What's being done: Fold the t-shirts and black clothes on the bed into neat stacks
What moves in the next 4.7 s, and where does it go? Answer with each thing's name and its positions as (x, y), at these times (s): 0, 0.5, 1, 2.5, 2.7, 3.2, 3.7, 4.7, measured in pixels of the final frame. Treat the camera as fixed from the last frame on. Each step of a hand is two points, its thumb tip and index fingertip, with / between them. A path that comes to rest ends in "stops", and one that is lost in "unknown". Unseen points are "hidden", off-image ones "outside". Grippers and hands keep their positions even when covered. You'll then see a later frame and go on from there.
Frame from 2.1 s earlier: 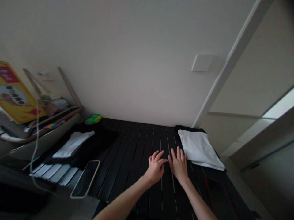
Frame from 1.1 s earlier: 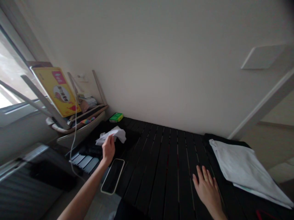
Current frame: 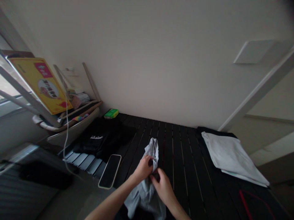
light gray polo t-shirt: (147, 186) (150, 182) (163, 178) (163, 167) (164, 168) (173, 168) (171, 168) (159, 168)
left hand: (150, 167)/(155, 160) (153, 159)/(153, 152) (132, 141)/(138, 142) (138, 144)/(139, 140) (140, 141)/(142, 139) (168, 151)/(173, 146) (160, 158)/(158, 148) (153, 159)/(152, 150)
right hand: (151, 176)/(152, 173) (166, 164)/(165, 166) (190, 160)/(188, 160) (149, 190)/(140, 180) (152, 192)/(143, 186) (156, 199)/(156, 181) (180, 155)/(184, 150) (166, 160)/(164, 153)

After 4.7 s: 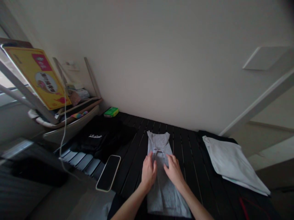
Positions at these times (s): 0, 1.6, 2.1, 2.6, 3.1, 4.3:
light gray polo t-shirt: (162, 173) (164, 193) (162, 182) (163, 169) (257, 162) (244, 175)
left hand: (154, 163)/(153, 153) outside (153, 162)/(150, 148) (156, 178)/(158, 168) (231, 175)/(227, 153) (103, 138)/(103, 139)
right hand: (167, 164)/(166, 156) outside (164, 168)/(167, 154) (169, 178)/(166, 165) (244, 161)/(242, 149) (182, 173)/(185, 163)

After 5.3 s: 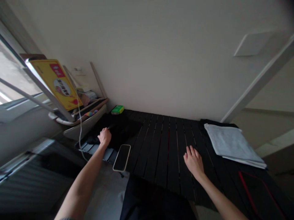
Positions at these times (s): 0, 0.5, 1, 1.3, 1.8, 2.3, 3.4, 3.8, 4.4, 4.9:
black "Sunday Funday" t-shirt: (107, 130) (143, 135) (167, 156) (166, 155) (168, 157) (178, 159) (169, 152) (169, 153) (178, 154) (176, 155)
left hand: (109, 130)/(109, 131) (138, 110)/(138, 116) (163, 147)/(160, 134) (157, 148)/(162, 141) (150, 133)/(152, 136) (139, 142)/(141, 144) (147, 133)/(144, 129) (148, 129)/(149, 127) (172, 142)/(170, 135) (170, 143)/(169, 136)
right hand: (186, 154)/(188, 147) (171, 151)/(180, 138) (176, 142)/(177, 143) (179, 151)/(177, 151) (182, 147)/(183, 146) (199, 144)/(202, 152) (142, 186)/(140, 164) (142, 177)/(149, 158) (161, 177)/(161, 165) (186, 144)/(191, 141)

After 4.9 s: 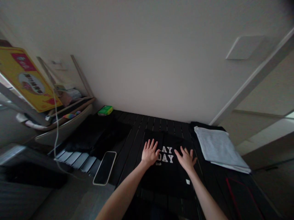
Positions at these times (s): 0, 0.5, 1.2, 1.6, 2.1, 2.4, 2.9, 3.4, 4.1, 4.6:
black "Sunday Funday" t-shirt: (165, 163) (155, 165) (154, 171) (154, 168) (152, 172) (154, 171) (155, 158) (161, 161) (219, 143) (220, 148)
left hand: (160, 150)/(158, 142) (147, 145)/(145, 135) (154, 147)/(154, 142) (152, 188)/(155, 171) (142, 209)/(146, 211) (145, 170)/(147, 162) (151, 160)/(149, 149) (155, 169)/(159, 160) (197, 171)/(200, 155) (127, 144)/(127, 137)
right hand: (176, 150)/(181, 147) (149, 142)/(149, 134) (163, 182)/(160, 181) (158, 201)/(150, 190) (169, 214)/(154, 199) (166, 172)/(161, 164) (155, 162)/(158, 152) (171, 168)/(163, 156) (217, 149)/(221, 143) (182, 157)/(185, 149)

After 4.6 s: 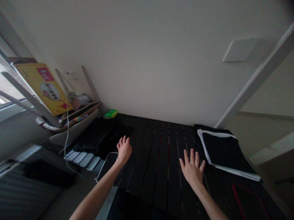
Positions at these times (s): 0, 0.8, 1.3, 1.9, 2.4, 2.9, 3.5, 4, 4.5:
large black shirt with white neck label: (94, 136) (109, 133) (146, 157) (171, 154) (171, 154) (154, 158) (155, 156) (160, 154) (152, 165)
plain black garment: hidden (101, 146) (101, 146) (123, 141) (98, 144) stops
left hand: (128, 145)/(129, 138) (122, 129)/(124, 129) (154, 154)/(158, 156) (139, 148)/(138, 139) (121, 142)/(118, 136) (133, 143)/(133, 139) (160, 179)/(156, 158) (146, 160)/(145, 169) (119, 147)/(117, 141)
right hand: (183, 160)/(186, 151) (176, 161)/(180, 152) (162, 162)/(165, 149) (183, 158)/(181, 147) (181, 160)/(178, 151) unknown

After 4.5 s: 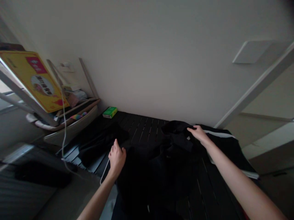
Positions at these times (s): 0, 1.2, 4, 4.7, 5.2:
large black shirt with white neck label: (156, 165) (156, 155) (158, 164) (161, 176) (158, 171)
left hand: (123, 148)/(121, 142) (144, 150)/(143, 152) (115, 177)/(121, 169) (128, 184)/(131, 187) (115, 131)/(111, 130)
right hand: (190, 128)/(193, 126) (170, 142)/(164, 135) (201, 206)/(190, 209) (137, 188)/(136, 187) (120, 218)/(129, 218)

